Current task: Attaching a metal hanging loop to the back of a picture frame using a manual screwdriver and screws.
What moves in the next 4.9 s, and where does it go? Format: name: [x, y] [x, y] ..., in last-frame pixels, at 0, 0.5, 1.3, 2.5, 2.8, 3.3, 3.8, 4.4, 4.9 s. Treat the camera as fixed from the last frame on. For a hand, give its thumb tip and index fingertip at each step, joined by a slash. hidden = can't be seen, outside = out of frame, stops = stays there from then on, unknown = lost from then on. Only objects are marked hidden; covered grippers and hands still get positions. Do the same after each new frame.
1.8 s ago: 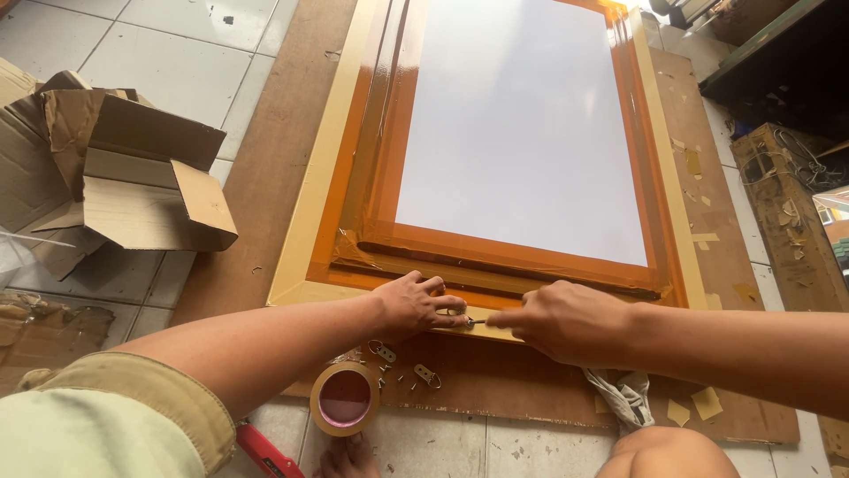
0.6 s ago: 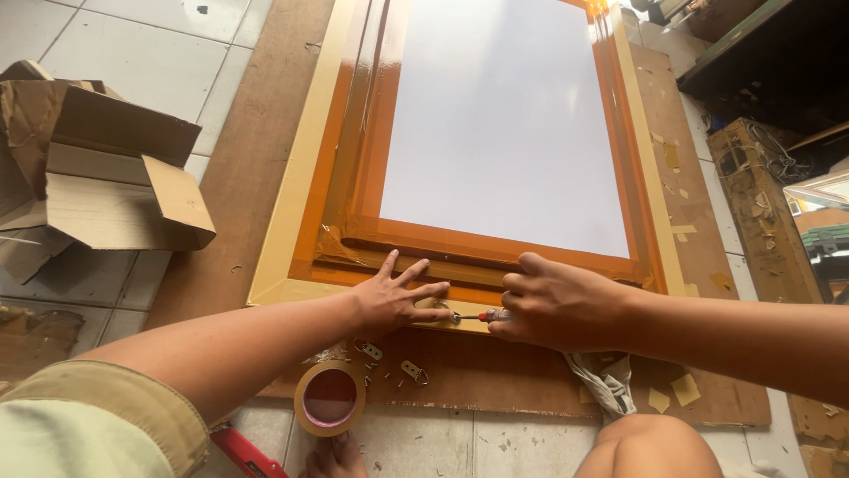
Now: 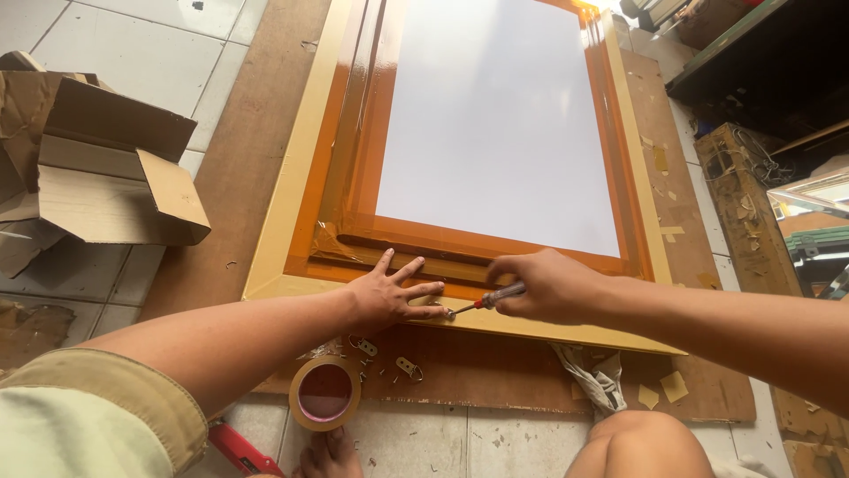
right hand: [501, 305]/[488, 287] [501, 328]/[493, 332] [504, 323]/[492, 333] [492, 295]/[489, 281] [504, 299]/[488, 304] [488, 299]/[477, 299] [504, 323]/[500, 324] [509, 308]/[485, 301] [479, 306]/[470, 307]

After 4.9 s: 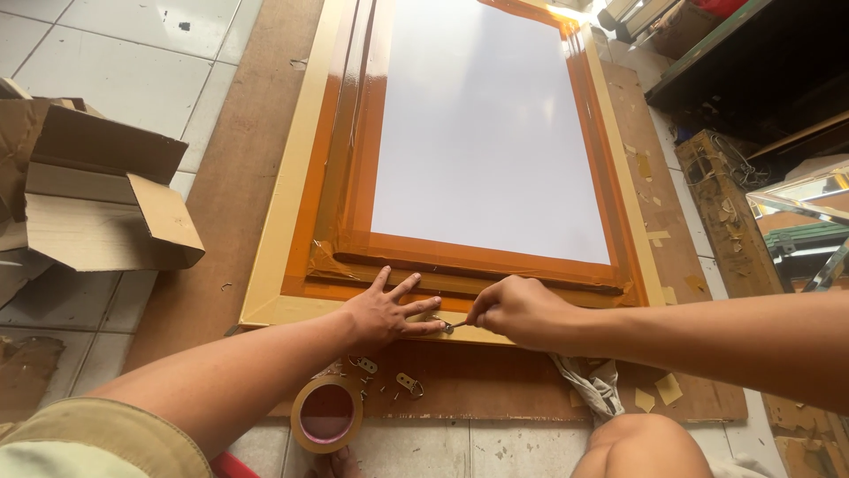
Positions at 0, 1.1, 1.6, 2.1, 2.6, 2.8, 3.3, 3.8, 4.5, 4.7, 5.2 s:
screwdriver with clear and red handle: [474, 320] [477, 317] [471, 318] [482, 323] [494, 342] [502, 363] [401, 383] [454, 344] [483, 325] [493, 335] [497, 336]
left hand: [390, 328]/[436, 328] [391, 332]/[432, 326] [398, 331]/[427, 329] [398, 332]/[428, 325] [391, 339]/[427, 325] [378, 354]/[373, 350] [356, 368]/[353, 362] [419, 341]/[423, 330] [455, 320]/[453, 314] [442, 315]/[446, 310] [441, 320]/[447, 318]
right hand: [479, 322]/[470, 323] [476, 317]/[468, 290] [474, 307]/[465, 314] [500, 327]/[499, 334] [511, 348]/[498, 325] [484, 400]/[483, 380] [389, 412]/[391, 408] [426, 353]/[426, 353] [480, 358]/[474, 332] [506, 359]/[503, 335] [517, 355]/[501, 338]

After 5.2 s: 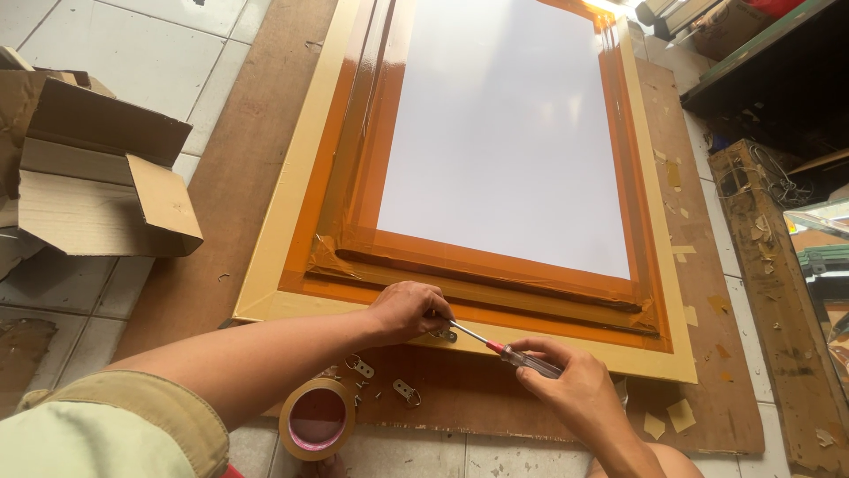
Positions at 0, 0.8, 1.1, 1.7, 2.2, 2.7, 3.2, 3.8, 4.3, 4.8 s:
screwdriver with clear and red handle: [503, 351] [509, 344] [502, 344] [488, 334] [478, 335] [466, 334] [483, 340] [474, 352] stops
small metal screw: [448, 321] [456, 328] [453, 337] [447, 334] [446, 335] [444, 335] [446, 342] stops
left hand: [445, 325]/[452, 323] [453, 335]/[456, 330] [454, 344]/[459, 338] [451, 338]/[457, 335] [442, 344]/[451, 328] [436, 340]/[447, 332] [397, 353]/[438, 335] [396, 360]/[445, 336] [397, 360]/[446, 335] [391, 360]/[436, 337]
right hand: [524, 373]/[507, 353] [531, 362]/[509, 347] [542, 354]/[500, 345] [533, 331]/[486, 335] [521, 338]/[476, 339] [469, 333]/[492, 343] [524, 344]/[490, 329] [466, 349]/[522, 378] [495, 355]/[510, 375] [512, 361]/[478, 350]

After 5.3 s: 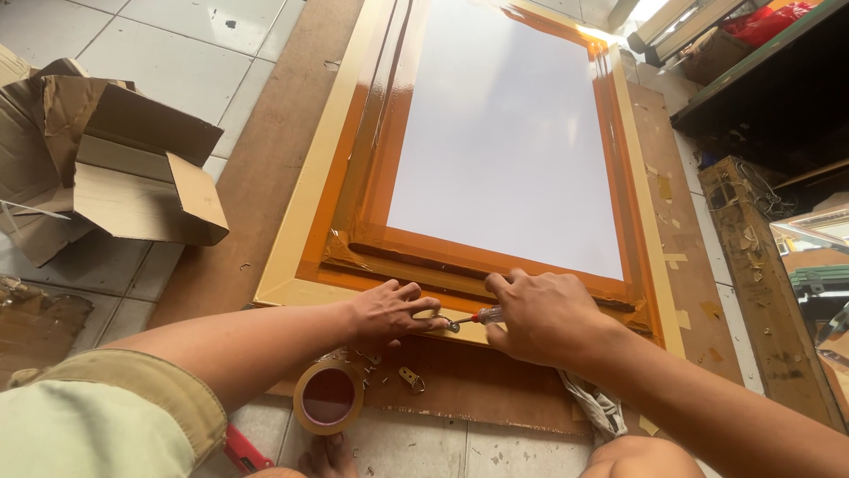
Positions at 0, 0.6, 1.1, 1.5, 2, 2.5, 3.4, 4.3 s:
right hand: [482, 325]/[501, 296] [484, 339]/[501, 314] [484, 303]/[506, 320] [503, 322]/[477, 324] [521, 320]/[487, 318] [524, 334]/[500, 283] [501, 305]/[495, 299] [542, 316]/[500, 310]

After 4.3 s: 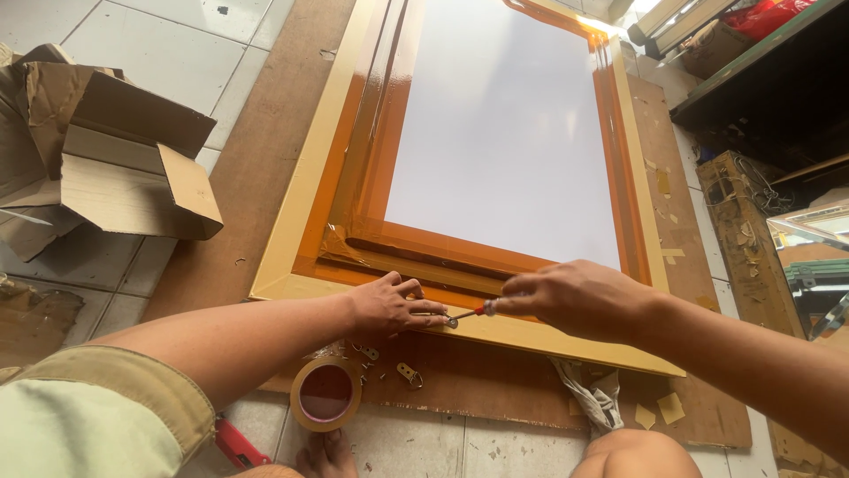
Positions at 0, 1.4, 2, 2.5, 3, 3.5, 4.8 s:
right hand: [540, 313]/[498, 307] [540, 321]/[500, 321] [519, 314]/[496, 312] [538, 300]/[499, 302] [512, 302]/[507, 278] [521, 302]/[508, 305] [508, 301]/[501, 299]

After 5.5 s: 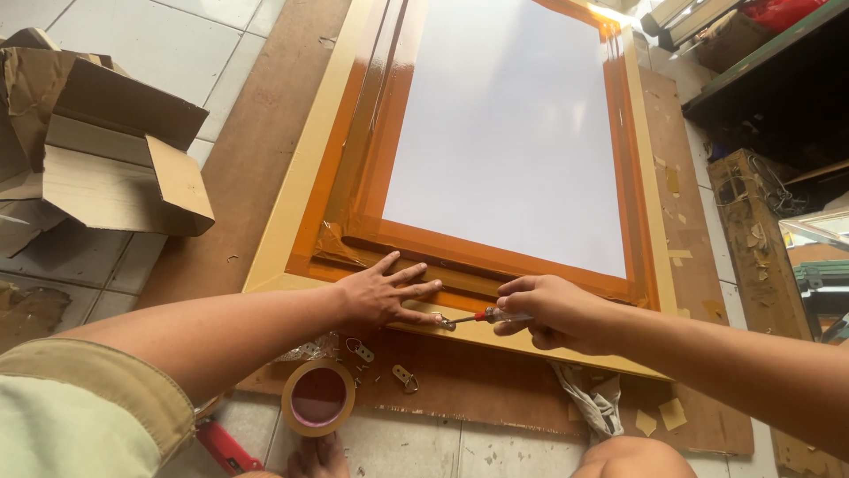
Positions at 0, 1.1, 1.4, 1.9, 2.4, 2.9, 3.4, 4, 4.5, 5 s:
left hand: [372, 326]/[432, 319] [387, 328]/[432, 317] [385, 330]/[430, 317] [388, 327]/[432, 315] [389, 329]/[432, 318] [391, 316]/[441, 320] [389, 330]/[432, 318] [388, 334]/[434, 319] [382, 327]/[431, 315] [377, 326]/[431, 318]
right hand: [497, 304]/[497, 295] [496, 327]/[479, 310] [511, 345]/[484, 290] [500, 313]/[484, 305] [500, 298]/[493, 295] [494, 335]/[478, 332] [518, 349]/[494, 351] [514, 336]/[486, 337] [483, 345]/[490, 314] [488, 323]/[481, 318]

